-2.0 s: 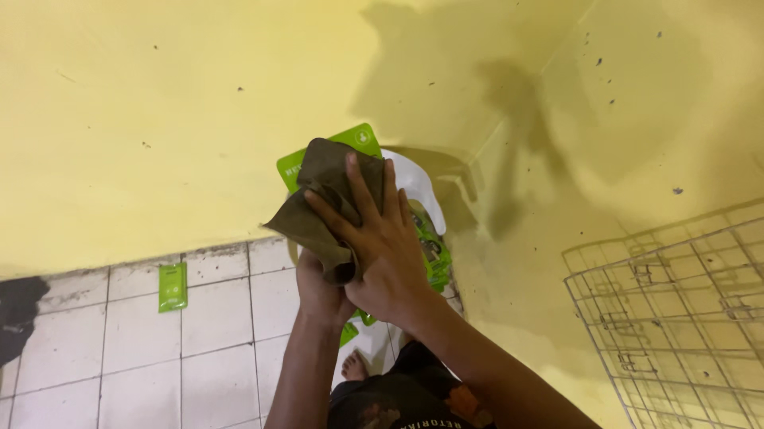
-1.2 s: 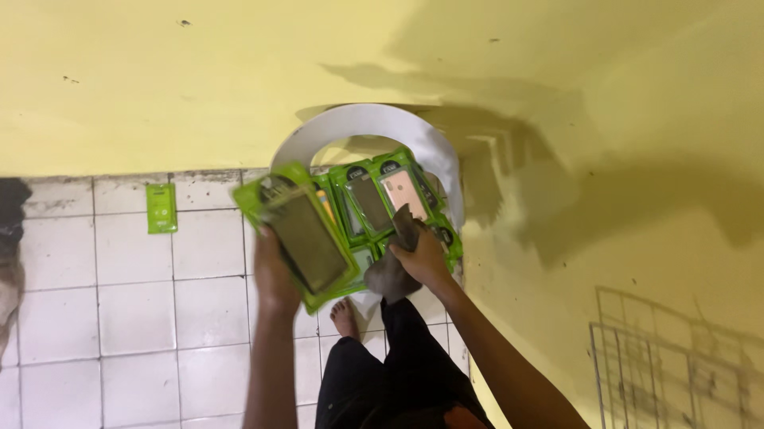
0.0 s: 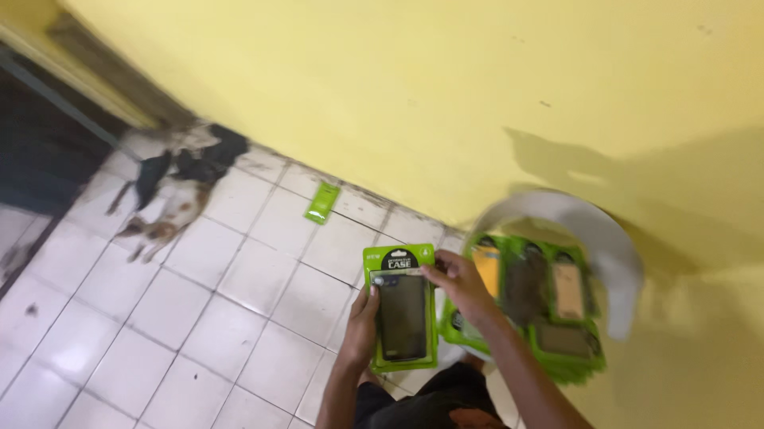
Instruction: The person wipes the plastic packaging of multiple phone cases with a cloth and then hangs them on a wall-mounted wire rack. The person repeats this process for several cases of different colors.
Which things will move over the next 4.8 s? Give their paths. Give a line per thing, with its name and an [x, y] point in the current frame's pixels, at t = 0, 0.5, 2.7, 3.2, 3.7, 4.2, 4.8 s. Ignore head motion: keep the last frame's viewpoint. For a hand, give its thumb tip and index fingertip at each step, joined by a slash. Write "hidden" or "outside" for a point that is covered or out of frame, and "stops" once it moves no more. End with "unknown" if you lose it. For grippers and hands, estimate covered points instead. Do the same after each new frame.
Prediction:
smoky black phone case in green packaging: [402, 310] [242, 270] hidden hidden hidden hidden hidden
left hand: [373, 285]/[388, 278] [209, 246]/[207, 227] unknown
right hand: [423, 267]/[421, 265] [257, 235]/[255, 228] unknown

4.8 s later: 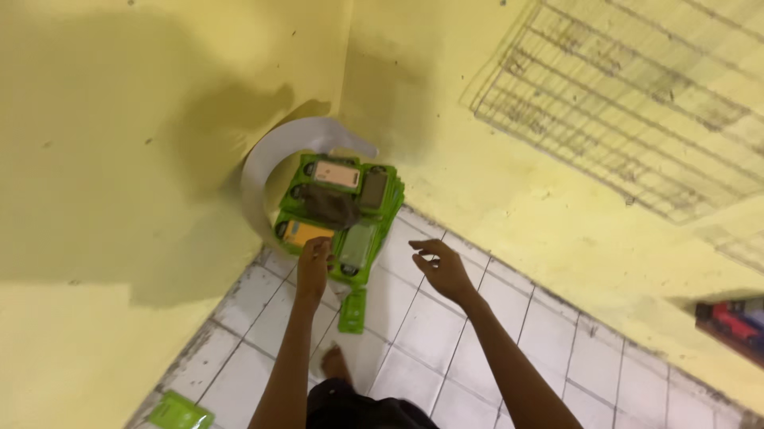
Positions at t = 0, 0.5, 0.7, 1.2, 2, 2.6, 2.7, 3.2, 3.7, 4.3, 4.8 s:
dark grey-brown cloth: [328, 205] [328, 205] [328, 205] [328, 205] [318, 203] [352, 177] [354, 162] [318, 106] [292, 105] [340, 157] [332, 139]
pink phone case in green packaging: [334, 174] [334, 174] [334, 174] [321, 161] [322, 275] [305, 220] [306, 196] [322, 122] [319, 127] [293, 136] [359, 150]
left hand: [325, 244]/[329, 241] [326, 212]/[324, 214] [335, 228]/[334, 231] [338, 232]/[338, 234] [332, 285]/[331, 290] [312, 236]/[309, 236] [310, 214]/[305, 212] [326, 156]/[334, 138] [304, 156]/[305, 131] [248, 169]/[251, 143] [333, 154]/[319, 140]
right hand: [417, 256]/[413, 243] [365, 194]/[363, 184] [347, 193]/[344, 168] [341, 183]/[341, 163] [330, 224]/[334, 214] [365, 126]/[352, 151] [370, 114]/[354, 130] [345, 146]/[328, 101] [318, 131]/[286, 108] [372, 163]/[353, 159] [374, 161]/[346, 136]

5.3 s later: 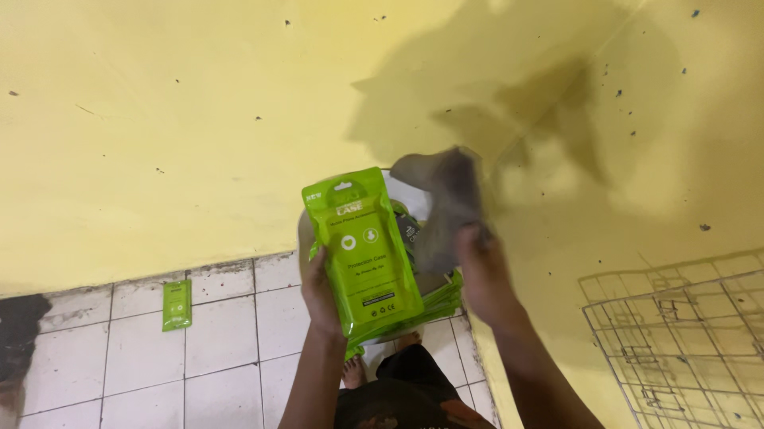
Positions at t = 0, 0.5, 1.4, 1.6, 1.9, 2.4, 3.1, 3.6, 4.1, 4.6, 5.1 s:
dark grey-brown cloth: [445, 205] [345, 246] [384, 260] [378, 262] [386, 271] stops
pink phone case in green packaging: [363, 256] [337, 231] [353, 299] [347, 300] [291, 298] outside outside outside hidden hidden hidden
left hand: [324, 248]/[351, 227] [309, 241]/[338, 227] [335, 282]/[347, 281] [334, 283]/[329, 278] [327, 311]/[287, 283] outside outside outside unknown
right hand: [451, 229]/[434, 211] [345, 291]/[335, 263] [386, 276]/[385, 253] [373, 270]/[374, 254] [298, 288]/[303, 292] [119, 415]/[134, 419] outside outside unknown

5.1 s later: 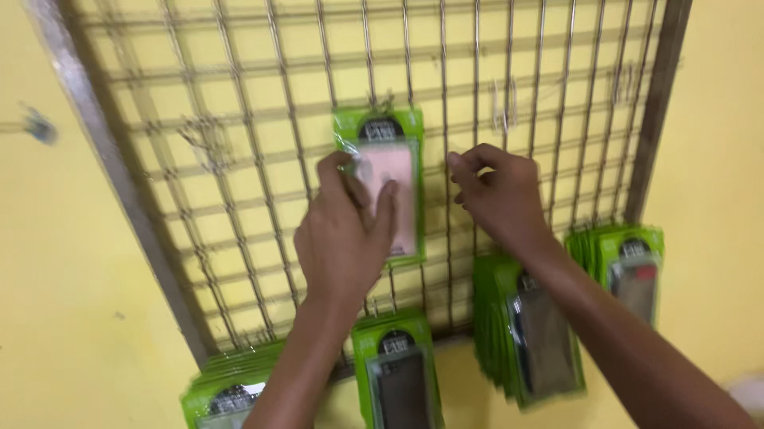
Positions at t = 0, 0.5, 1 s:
left hand: [391, 190]/[350, 162] outside outside
right hand: [452, 161]/[457, 173] outside outside

